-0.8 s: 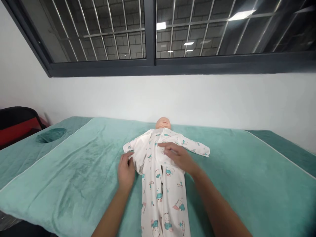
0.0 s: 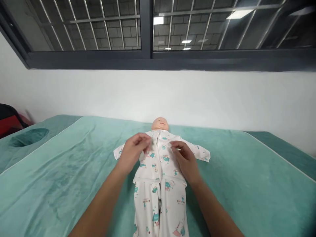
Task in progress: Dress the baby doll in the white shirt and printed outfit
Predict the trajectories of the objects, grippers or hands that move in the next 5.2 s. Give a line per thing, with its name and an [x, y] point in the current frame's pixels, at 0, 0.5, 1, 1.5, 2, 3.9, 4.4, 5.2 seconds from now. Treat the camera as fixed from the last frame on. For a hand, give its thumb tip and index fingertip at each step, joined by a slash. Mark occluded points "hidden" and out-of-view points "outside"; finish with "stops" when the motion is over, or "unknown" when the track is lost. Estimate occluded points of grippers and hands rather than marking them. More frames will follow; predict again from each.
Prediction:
left hand: [152, 142]/[153, 143] [156, 131]/[158, 133] [161, 129]/[161, 130] [161, 129]/[160, 132] [161, 130]/[162, 130] [155, 132]/[160, 131] [156, 133]/[159, 132] [158, 132]/[162, 131]
right hand: [174, 148]/[173, 148] [161, 133]/[165, 138] [164, 131]/[163, 132] [162, 134]/[161, 136] [162, 134]/[160, 135] unknown

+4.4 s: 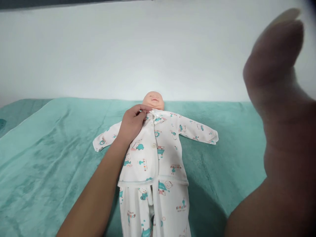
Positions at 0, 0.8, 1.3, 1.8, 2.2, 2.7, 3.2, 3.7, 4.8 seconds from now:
left hand: [146, 113]/[151, 112] [149, 112]/[155, 110] [148, 113]/[154, 112] [151, 108]/[154, 112] [149, 113]/[154, 111] [148, 124]/[149, 126] [147, 130]/[148, 132] [145, 124]/[146, 125] [148, 124]/[148, 126]

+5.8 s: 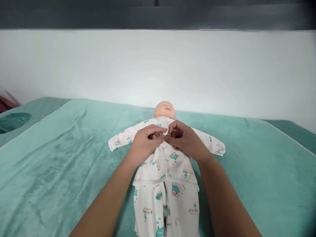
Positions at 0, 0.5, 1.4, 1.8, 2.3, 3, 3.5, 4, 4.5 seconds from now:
left hand: [163, 136]/[167, 133] [161, 134]/[170, 127] [160, 136]/[173, 132] [164, 132]/[168, 128] [162, 133]/[163, 132] [156, 143]/[152, 146] [167, 147]/[162, 153] [169, 145]/[163, 151] [169, 145]/[161, 151]
right hand: [165, 137]/[170, 135] [170, 132]/[170, 130] [168, 130]/[169, 130] [167, 131]/[166, 130] [169, 131]/[169, 134] [166, 150]/[171, 155] [165, 144]/[172, 150] stops

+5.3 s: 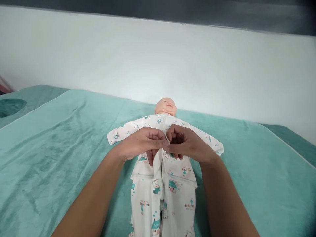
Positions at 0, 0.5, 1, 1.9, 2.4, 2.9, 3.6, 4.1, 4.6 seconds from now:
left hand: [171, 144]/[165, 149] [167, 147]/[163, 149] [167, 148]/[163, 150] [168, 142]/[166, 147] [166, 144]/[162, 153] [160, 148]/[161, 146] [148, 159]/[135, 164] [129, 134]/[122, 142] [105, 132]/[111, 127]
right hand: [164, 149]/[171, 142] [167, 140]/[170, 141] [163, 141]/[169, 141] [168, 142]/[169, 138] [167, 145]/[166, 137] [165, 148]/[178, 157] [175, 152]/[196, 161] [193, 152]/[197, 160] [197, 129]/[197, 129]

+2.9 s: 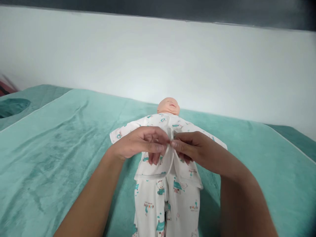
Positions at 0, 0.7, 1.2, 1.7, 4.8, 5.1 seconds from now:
white printed baby shirt: [168, 147] [168, 147] [169, 147] [168, 145] [169, 138] [168, 137]
white printed baby pants: [166, 209] [166, 209] [166, 209] [166, 209] outside [169, 234]
left hand: [164, 149]/[165, 147] [152, 159]/[139, 165] [132, 134]/[125, 142] [108, 132]/[114, 126] [163, 161]/[152, 139] [158, 165]/[144, 146]
right hand: [169, 149]/[182, 158] [179, 152]/[201, 162] [197, 153]/[201, 161] [201, 129]/[201, 130] [197, 163]/[193, 144] [195, 159]/[191, 145]

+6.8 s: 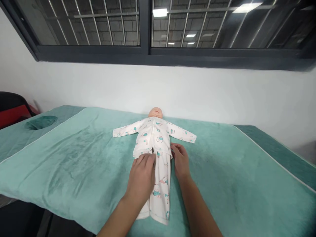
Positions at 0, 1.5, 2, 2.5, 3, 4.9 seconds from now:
left hand: [148, 166]/[158, 157] [127, 212]/[138, 205] [135, 212]/[140, 196] [133, 200]/[134, 182] [134, 205]/[137, 188] unknown

